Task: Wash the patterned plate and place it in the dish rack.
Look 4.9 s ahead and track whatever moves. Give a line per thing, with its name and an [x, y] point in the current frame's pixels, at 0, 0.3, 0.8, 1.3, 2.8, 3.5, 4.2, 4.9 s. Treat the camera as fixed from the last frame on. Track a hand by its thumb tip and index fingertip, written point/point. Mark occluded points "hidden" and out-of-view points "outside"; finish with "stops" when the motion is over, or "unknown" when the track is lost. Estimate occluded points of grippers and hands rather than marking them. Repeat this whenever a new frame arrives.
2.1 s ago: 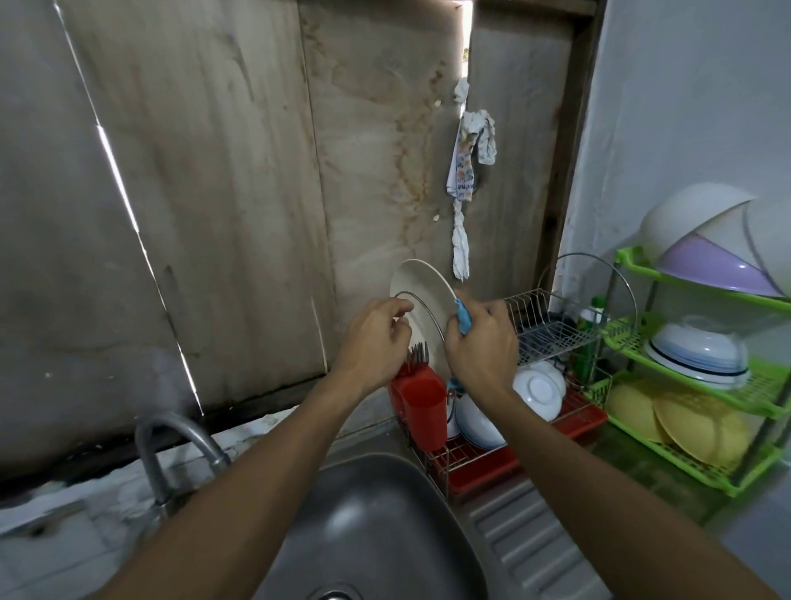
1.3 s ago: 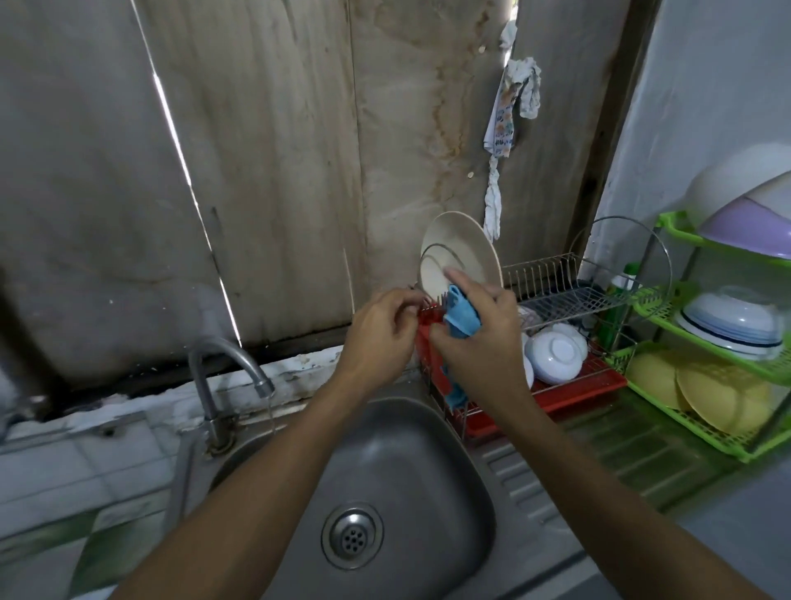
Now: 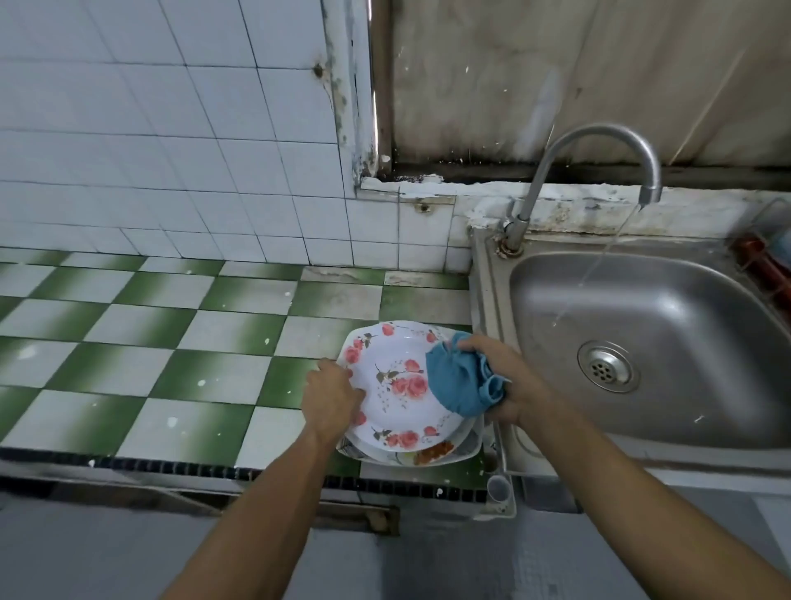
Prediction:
blue cloth: [462, 376] [471, 365] [489, 353] [532, 329] [579, 280] outside [608, 277] [616, 276]
white plate with red roses: [398, 385] [394, 380] [381, 337] [427, 286] [662, 361] [653, 338] [656, 355] [655, 377]
left hand: [363, 391]/[332, 376] [345, 378]/[321, 362] [351, 312]/[348, 306] [385, 260]/[384, 247] [556, 272]/[577, 296] [543, 243]/[566, 281] [586, 225]/[613, 269] [587, 242]/[612, 280]
right hand: [450, 346]/[443, 359] [457, 334]/[451, 346] [487, 319]/[480, 331] [562, 282]/[528, 295] [580, 285]/[604, 250] [763, 253]/[747, 282] [643, 232]/[619, 224] [650, 231]/[621, 236]

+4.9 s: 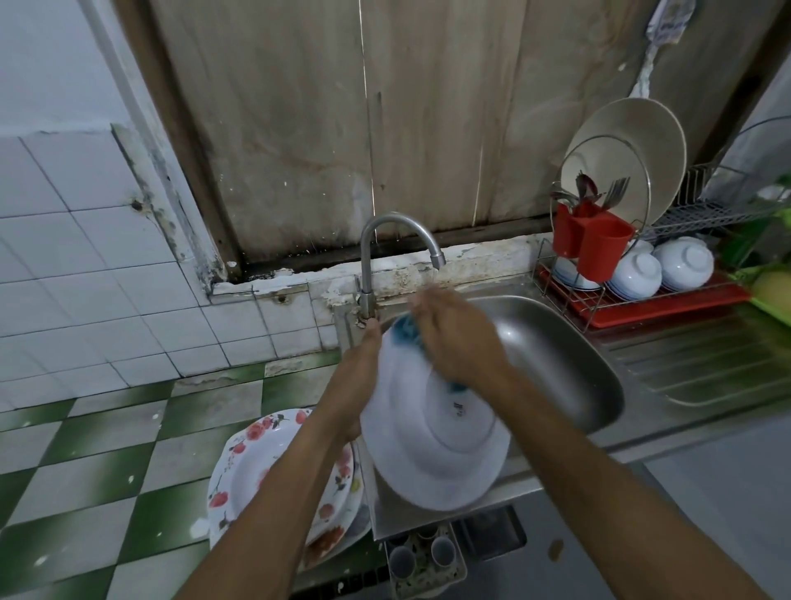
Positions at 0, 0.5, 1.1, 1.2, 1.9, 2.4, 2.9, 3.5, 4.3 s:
blue cloth: [409, 334] [469, 350] [473, 362] [428, 375] [417, 346] [428, 331] [440, 353] [489, 383] outside
white plate with red roses: [435, 414] [416, 383] [446, 379] [462, 385] [472, 409] [476, 418] [439, 416] [424, 380] outside
left hand: [372, 315]/[409, 338] [362, 350]/[389, 371] [383, 330]/[412, 351] [389, 329]/[421, 349] [395, 353]/[430, 369] [393, 351]/[425, 366] [370, 350]/[401, 365] [360, 337]/[387, 342] [728, 269]/[708, 273]
right hand: [413, 297]/[410, 300] [443, 345]/[451, 348] [479, 277]/[453, 301] [416, 352]/[423, 300] [391, 379]/[403, 337] [411, 353]/[434, 314] [426, 375]/[450, 328] [464, 383]/[506, 347] outside

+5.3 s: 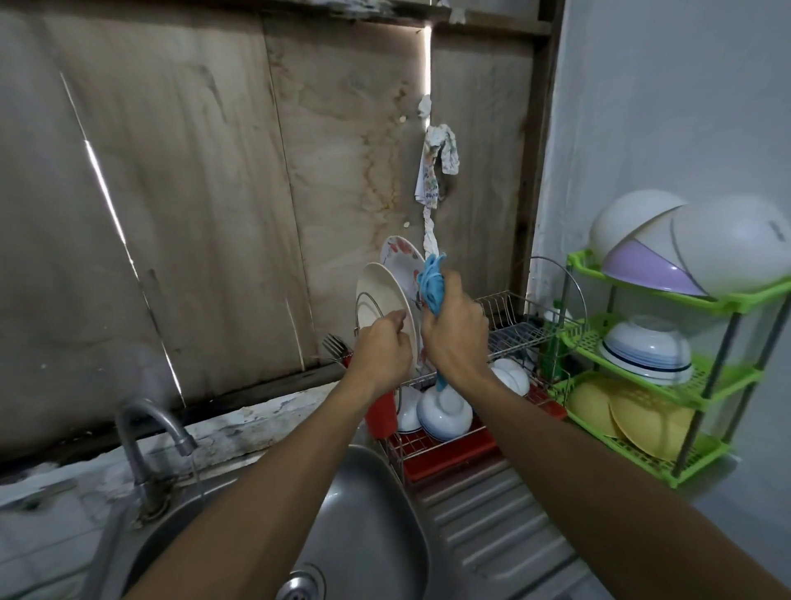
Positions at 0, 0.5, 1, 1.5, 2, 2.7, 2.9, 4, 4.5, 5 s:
blue cloth: [431, 291] [429, 350] [374, 384] outside outside outside outside outside outside outside
white plate with red roses: [404, 278] [405, 301] [422, 317] stops
left hand: [395, 335]/[400, 319] [391, 343]/[404, 337] [334, 383]/[351, 375] outside outside outside outside outside outside [14, 590]/[48, 589]
right hand: [428, 305]/[442, 275] [419, 326]/[429, 331] [364, 386]/[377, 353] outside outside outside outside outside [180, 555]/[182, 590] [140, 546]/[172, 504]

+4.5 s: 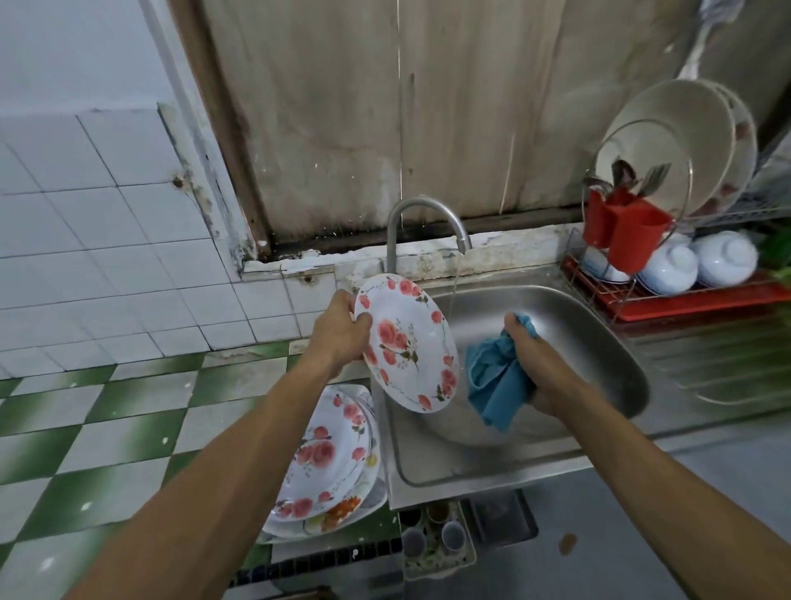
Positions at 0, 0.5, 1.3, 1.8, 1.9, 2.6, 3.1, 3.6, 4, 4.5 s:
blue cloth: [498, 375] [468, 340] [439, 304] [448, 355] [418, 339] [410, 422] [523, 324] [443, 362] [437, 369] [500, 331]
white plate with red roses: [405, 343] [450, 349] [481, 375] [468, 390] [470, 376] [422, 377] [447, 344] [463, 387] [424, 353] [448, 362]
left hand: [366, 310]/[361, 308] [396, 307]/[399, 317] [407, 321]/[433, 336] [399, 325]/[423, 347] [395, 322]/[421, 340] [366, 317]/[388, 344] [375, 301]/[395, 316] [387, 294]/[434, 310] [352, 345]/[369, 344] [377, 295]/[402, 316]
right hand: [500, 314]/[491, 341] [490, 296]/[487, 278] [415, 317]/[436, 293] [435, 327]/[456, 294] [402, 328]/[423, 298] [397, 464]/[387, 371] [523, 257]/[515, 289] [415, 284]/[410, 302] [439, 349]/[449, 316] [492, 262]/[486, 308]

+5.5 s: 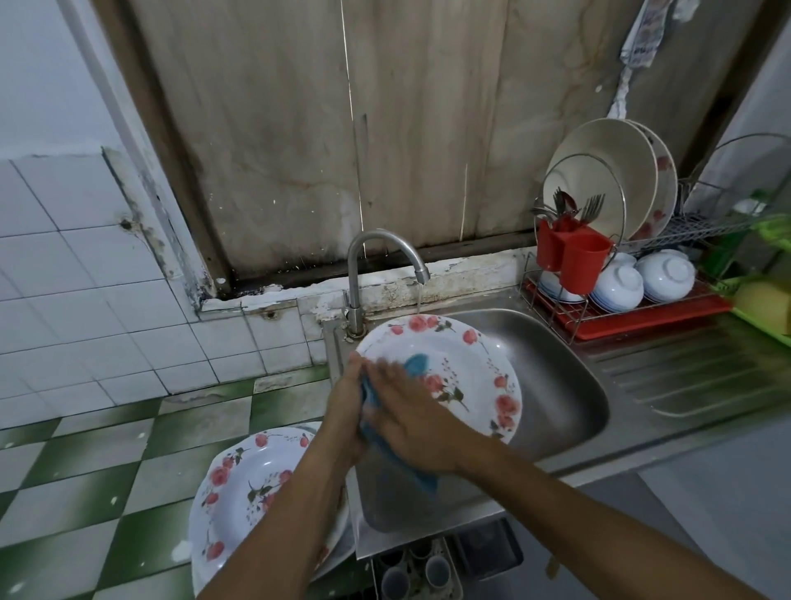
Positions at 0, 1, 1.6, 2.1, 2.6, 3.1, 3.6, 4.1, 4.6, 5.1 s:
blue cloth: [393, 414] [544, 401] outside outside [699, 154] [723, 188] [633, 269] [409, 413] [323, 468] [332, 455]
white plate with red roses: [439, 384] [476, 377] [760, 282] [776, 133] [654, 138] [660, 168] [684, 176] stops
left hand: [362, 350]/[393, 365] [417, 344]/[440, 343] [688, 280]/[674, 281] [747, 185]/[729, 184] [689, 211]/[666, 196] [687, 213]/[673, 191] [597, 275]/[581, 271] [343, 413]/[345, 416] [230, 519]/[184, 529] [211, 517]/[164, 513]
right hand: [368, 405]/[372, 359] [564, 367]/[561, 363] outside outside [696, 172]/[709, 151] [717, 185]/[727, 162] [623, 273]/[639, 240] [400, 387]/[401, 381] [315, 440]/[315, 430] [322, 429]/[325, 422]

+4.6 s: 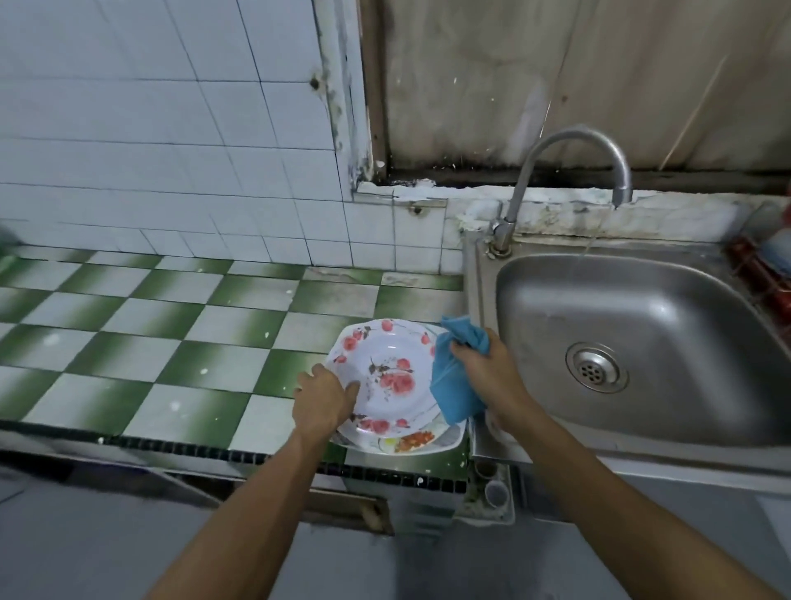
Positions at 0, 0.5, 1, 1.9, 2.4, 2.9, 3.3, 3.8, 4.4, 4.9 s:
blue cloth: [457, 369] [465, 361] [474, 349] [487, 340] [516, 318] [525, 315] [659, 336] [607, 295] [650, 327] [685, 324]
white plate with red roses: [388, 376] [385, 375] [395, 326] [527, 318] [568, 332] [580, 347] [535, 311] [563, 304] [534, 299] [570, 318]
left hand: [357, 383]/[320, 377] [343, 376]/[308, 360] [383, 318]/[375, 317] [463, 243]/[489, 268] [496, 256]/[522, 283] [514, 267]/[539, 300] [477, 242]/[513, 303] [500, 241]/[550, 270] [484, 262]/[517, 271] [501, 205]/[540, 239]
right hand: [455, 341]/[457, 331] [461, 333]/[464, 328] [470, 320]/[474, 315] [499, 356]/[498, 308] [516, 325]/[512, 286] [500, 336]/[523, 280] [607, 333]/[602, 325] [573, 314]/[574, 275] [597, 311]/[595, 279] [715, 217]/[657, 254]

